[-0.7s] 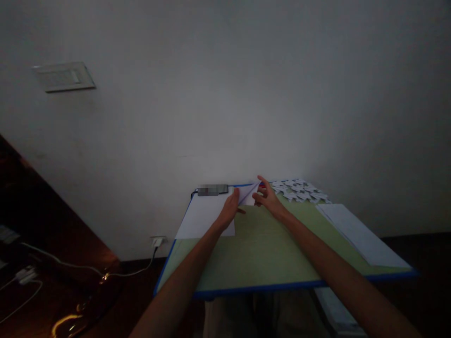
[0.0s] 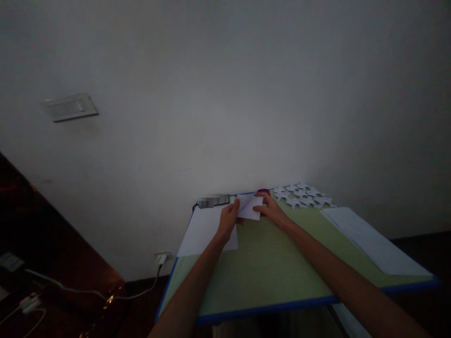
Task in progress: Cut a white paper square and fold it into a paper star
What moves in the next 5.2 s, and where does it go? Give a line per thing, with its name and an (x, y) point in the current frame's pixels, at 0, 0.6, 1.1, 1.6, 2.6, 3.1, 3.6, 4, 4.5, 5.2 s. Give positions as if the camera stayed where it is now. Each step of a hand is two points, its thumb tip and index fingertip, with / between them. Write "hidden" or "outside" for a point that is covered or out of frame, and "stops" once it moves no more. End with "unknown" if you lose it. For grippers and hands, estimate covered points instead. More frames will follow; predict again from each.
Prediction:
folded white paper: (249, 207) (253, 203) (242, 205) (252, 219) (252, 222) (257, 225) (252, 219) (253, 226) (255, 229) (257, 219)
left hand: (239, 198)/(244, 209) (250, 207)/(247, 200) (237, 199)/(239, 202) (248, 206)/(247, 206) (250, 211)/(248, 206) (247, 205)/(249, 203) (248, 211)/(246, 200) (244, 200)/(250, 199) (249, 205)/(246, 200) (248, 206)/(248, 208)
right hand: (254, 208)/(254, 196) (252, 201)/(248, 198) (250, 211)/(251, 204) (252, 203)/(255, 198) (261, 200)/(260, 194) (260, 199)/(260, 194) (254, 202)/(255, 195) (253, 202)/(257, 196) (250, 204)/(248, 199) (257, 201)/(258, 195)

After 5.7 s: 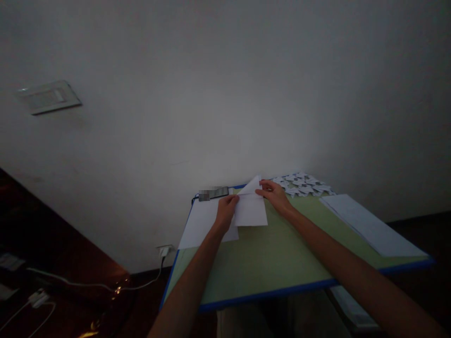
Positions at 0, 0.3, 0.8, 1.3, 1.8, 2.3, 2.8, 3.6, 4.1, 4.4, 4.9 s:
folded white paper: (251, 205) (250, 204) (253, 210) (251, 207) (254, 216) (254, 217) (259, 217) outside outside outside outside
left hand: (241, 197)/(242, 201) (239, 198)/(240, 202) (246, 196)/(245, 198) (246, 197)/(243, 196) (238, 190)/(239, 189) (238, 189)/(237, 190) (241, 188)/(237, 186) (272, 298)/(261, 291) (247, 329)/(255, 312) (235, 327)/(249, 319) (228, 322)/(243, 312)
right hand: (256, 190)/(258, 185) (255, 191)/(258, 185) (254, 195)/(254, 181) (253, 190)/(253, 186) (249, 201)/(244, 191) (248, 201)/(245, 197) (251, 199)/(246, 197) (319, 335)/(303, 330) outside outside outside

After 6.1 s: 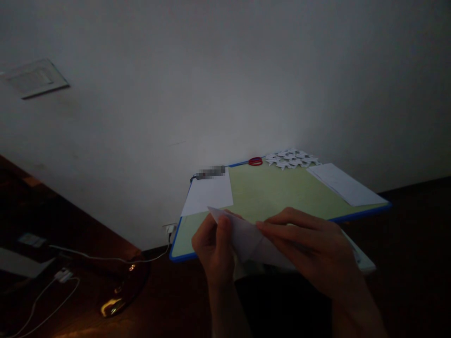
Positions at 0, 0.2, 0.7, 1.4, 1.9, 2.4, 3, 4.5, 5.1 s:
folded white paper: (251, 243) (249, 243) (251, 247) (256, 241) (269, 226) (270, 227) (266, 232) (265, 246) (269, 259)
left hand: (221, 218)/(234, 224) (219, 216)/(231, 223) (213, 215)/(224, 218) (228, 209)/(231, 211) (255, 225)/(255, 222) (253, 224)/(251, 220) (243, 207)/(246, 218) (234, 204)/(236, 218) (227, 204)/(235, 217)
right hand: (270, 236)/(255, 231) (268, 237)/(252, 231) (269, 239)/(254, 234) (270, 226)/(262, 223) (280, 204)/(276, 199) (280, 202)/(278, 196) (272, 210)/(268, 205) (269, 225)/(256, 217) (265, 230)/(252, 224)

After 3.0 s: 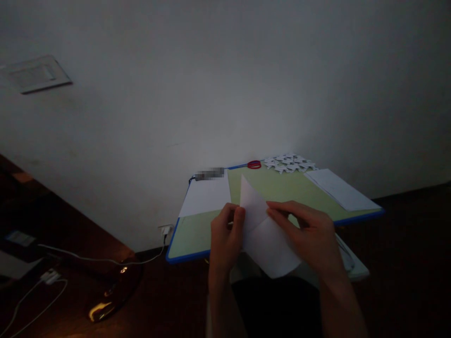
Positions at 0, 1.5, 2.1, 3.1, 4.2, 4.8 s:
folded white paper: (264, 233) (263, 247) (267, 260) (261, 241) (256, 242) (265, 227)
left hand: (242, 208)/(244, 220) (233, 205)/(234, 218) (226, 204)/(233, 217) (235, 205)/(238, 209) (227, 203)/(231, 207) (257, 216)/(247, 196)
right hand: (270, 211)/(266, 207) (267, 227)/(255, 218) (263, 231)/(251, 225) (268, 225)/(260, 220) (259, 228)/(254, 222) (271, 210)/(271, 193)

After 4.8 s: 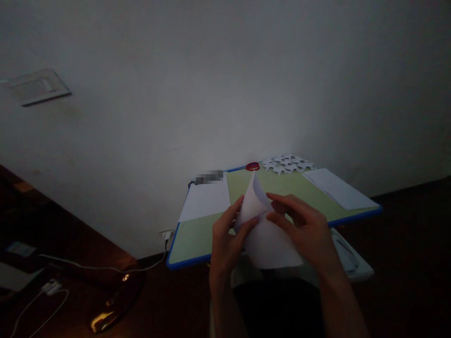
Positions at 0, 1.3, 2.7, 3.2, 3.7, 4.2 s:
folded white paper: (262, 230) (258, 247) (258, 232) (260, 232) (264, 230) (264, 230)
left hand: (254, 220)/(244, 200) (240, 205)/(245, 205) (243, 203)/(241, 210) (252, 212)/(246, 207) (255, 215)/(250, 211) (257, 215)/(250, 211)
right hand: (267, 213)/(266, 196) (256, 228)/(244, 206) (259, 221)/(256, 208) (265, 217)/(262, 205) (268, 216)/(267, 214) (269, 215)/(268, 216)

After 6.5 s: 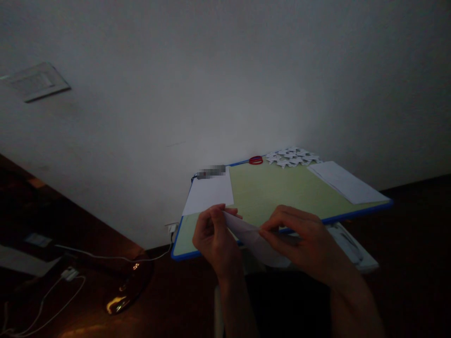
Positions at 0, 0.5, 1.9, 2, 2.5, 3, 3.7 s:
folded white paper: (256, 242) (258, 247) (259, 233) (260, 233) (262, 229) (265, 232) (266, 219)
left hand: (216, 206)/(222, 210) (216, 206)/(222, 208) (226, 202)/(233, 224) (228, 201)/(234, 223) (234, 203)/(239, 220) (246, 202)/(243, 223) (246, 202)/(242, 224)
right hand: (263, 232)/(268, 240) (264, 232)/(268, 240) (269, 219)/(275, 229) (270, 219)/(275, 229) (272, 217)/(277, 224) (272, 216)/(276, 223) (280, 205)/(282, 211)

